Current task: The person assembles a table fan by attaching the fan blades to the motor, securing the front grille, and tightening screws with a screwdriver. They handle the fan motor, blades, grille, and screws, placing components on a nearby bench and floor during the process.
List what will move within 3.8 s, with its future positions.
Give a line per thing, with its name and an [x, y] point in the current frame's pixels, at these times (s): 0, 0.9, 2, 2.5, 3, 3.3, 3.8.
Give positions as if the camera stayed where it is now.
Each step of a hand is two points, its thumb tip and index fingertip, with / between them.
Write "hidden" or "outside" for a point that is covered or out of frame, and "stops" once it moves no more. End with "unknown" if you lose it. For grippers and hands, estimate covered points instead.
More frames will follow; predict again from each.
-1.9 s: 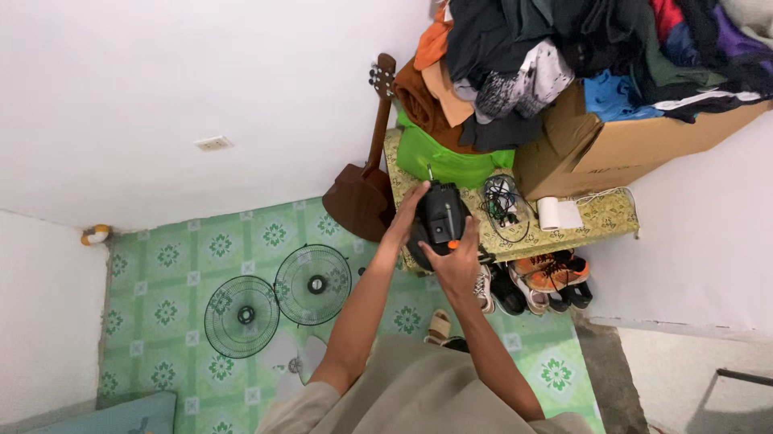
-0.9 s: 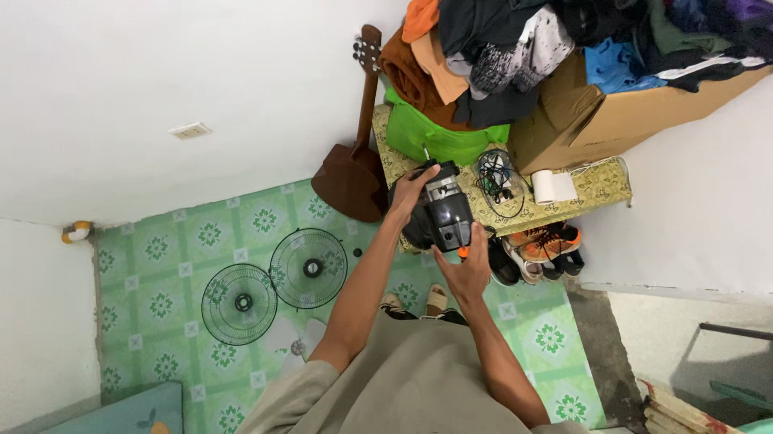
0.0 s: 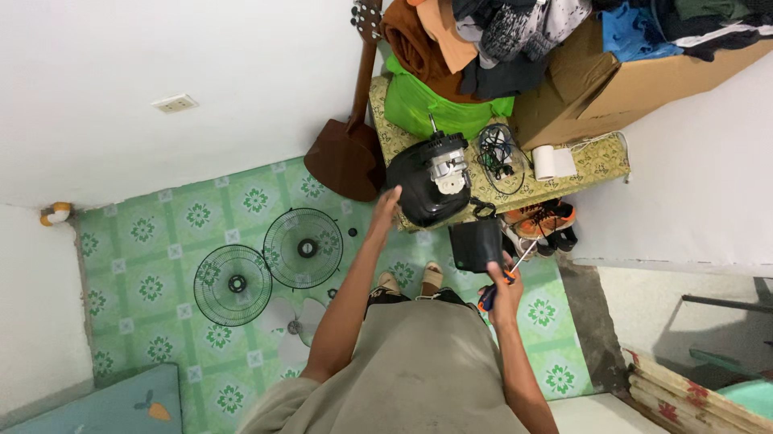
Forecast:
black plastic motor cover: [476, 245] [459, 258] [457, 219] [477, 237] [470, 245] [466, 243] [514, 238]
orange and blue screwdriver: [506, 277] [490, 282] [536, 286] [531, 301] [501, 299] [490, 298] [497, 301]
left hand: [397, 190]/[393, 190] [428, 241]/[431, 225] [429, 214]/[490, 219] [442, 222]/[489, 208] [430, 239]/[504, 210] [434, 227]/[507, 218] [456, 220]/[491, 208]
right hand: [492, 265]/[502, 254] [493, 269]/[483, 262] [554, 276]/[531, 246] [543, 290]/[525, 259] [528, 282]/[494, 273] [508, 281]/[480, 270] [501, 274]/[510, 266]

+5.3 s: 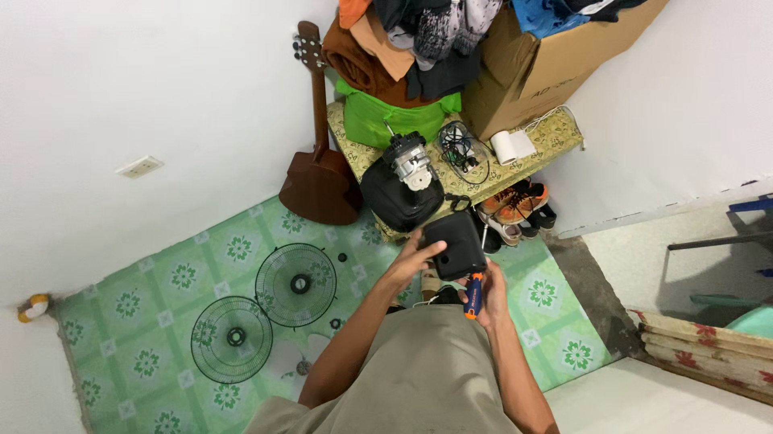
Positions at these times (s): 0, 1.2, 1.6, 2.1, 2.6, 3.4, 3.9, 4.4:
black plastic motor cover: [454, 245] [479, 237] [513, 237] [505, 195] [470, 161] [442, 152] [437, 147] [434, 148]
orange and blue screwdriver: [477, 277] [504, 267] [538, 264] [536, 208] [504, 165] [478, 153] [473, 149] [468, 149]
left hand: [440, 243]/[428, 228] [407, 183]/[393, 150] [410, 180]/[405, 154] [406, 155]/[403, 144] [416, 167]/[404, 152] [405, 140]/[382, 138] [408, 141]/[381, 140] [410, 143]/[381, 147]
right hand: [489, 258]/[466, 256] [469, 266]/[512, 245] [505, 266]/[544, 244] [508, 223]/[527, 185] [482, 189]/[493, 146] [457, 180]/[466, 135] [451, 175]/[459, 130] [448, 177]/[452, 130]

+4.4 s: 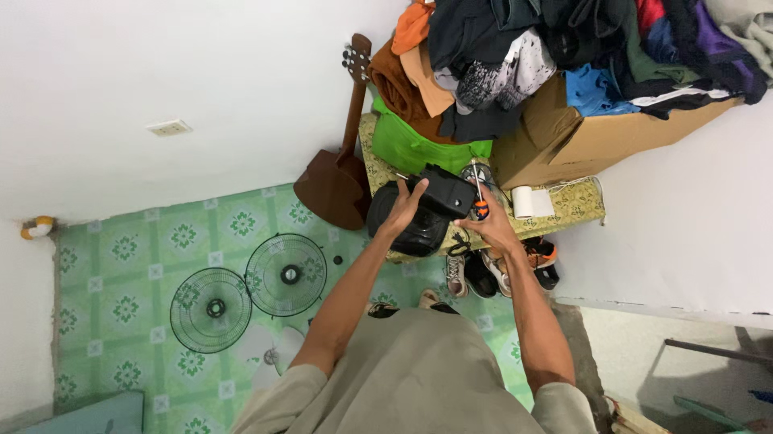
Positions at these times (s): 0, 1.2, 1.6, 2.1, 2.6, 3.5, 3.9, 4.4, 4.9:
orange and blue screwdriver: [481, 205] [492, 234] [515, 271] [533, 297] [527, 302] [444, 303] [403, 324] [399, 339] [393, 328]
left hand: [425, 183]/[398, 176] [391, 204]/[385, 193] [443, 210]/[424, 196] [429, 210]/[428, 207] [425, 207]/[417, 210] [369, 292]/[363, 289] [344, 334]/[344, 330] [349, 331]/[348, 326] [343, 308]/[343, 306]
right hand: [453, 227]/[470, 181] [478, 238]/[486, 215] [502, 270]/[508, 252] [522, 291]/[526, 276] [516, 296]/[520, 282] [437, 302]/[430, 294] [395, 327]/[391, 317] [396, 343]/[396, 338] [392, 332]/[391, 327]

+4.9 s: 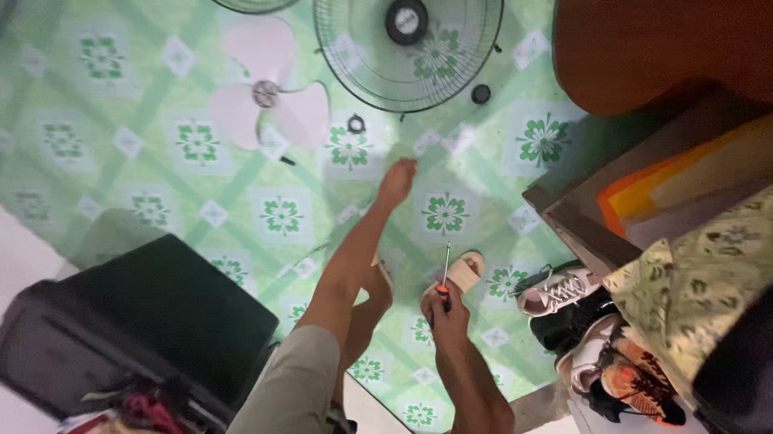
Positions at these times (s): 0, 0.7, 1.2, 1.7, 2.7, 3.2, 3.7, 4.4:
orange and blue screwdriver: [443, 289] [462, 272] [458, 312] outside hidden hidden hidden hidden
left hand: [415, 165]/[418, 161] [418, 148]/[421, 139] [462, 232]/[464, 231] outside unknown
right hand: [435, 294]/[440, 282] [451, 273]/[456, 262] [448, 307]/[454, 293] outside unknown

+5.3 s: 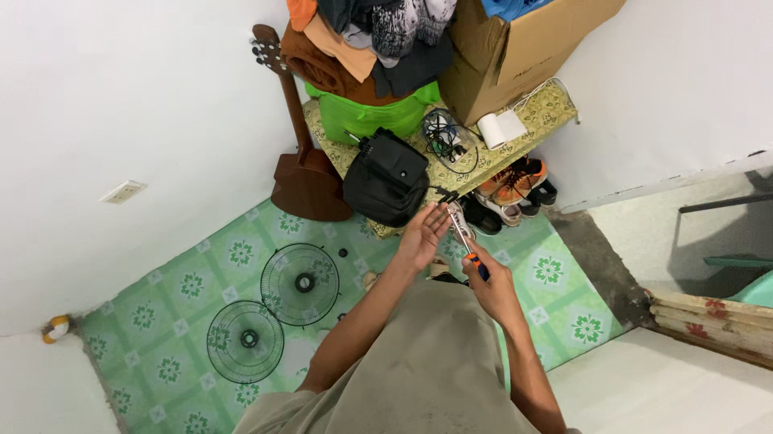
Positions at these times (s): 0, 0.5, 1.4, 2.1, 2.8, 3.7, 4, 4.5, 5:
orange and blue screwdriver: [472, 257] [476, 252] [468, 237] [458, 211] [458, 205] stops
small metal screw: [448, 206] [448, 205] [433, 199] hidden hidden hidden hidden hidden hidden
left hand: [430, 205]/[436, 206] [439, 204]/[444, 204] [431, 202]/[433, 198] [374, 186]/[348, 181] [372, 156]/[359, 157] [373, 157]/[367, 157] stops
right hand: [462, 260]/[465, 235] [469, 261]/[473, 237] [461, 245]/[470, 232] [453, 219]/[460, 204] [456, 214]/[464, 198] [459, 212]/[469, 203] [464, 206]/[467, 206] stops

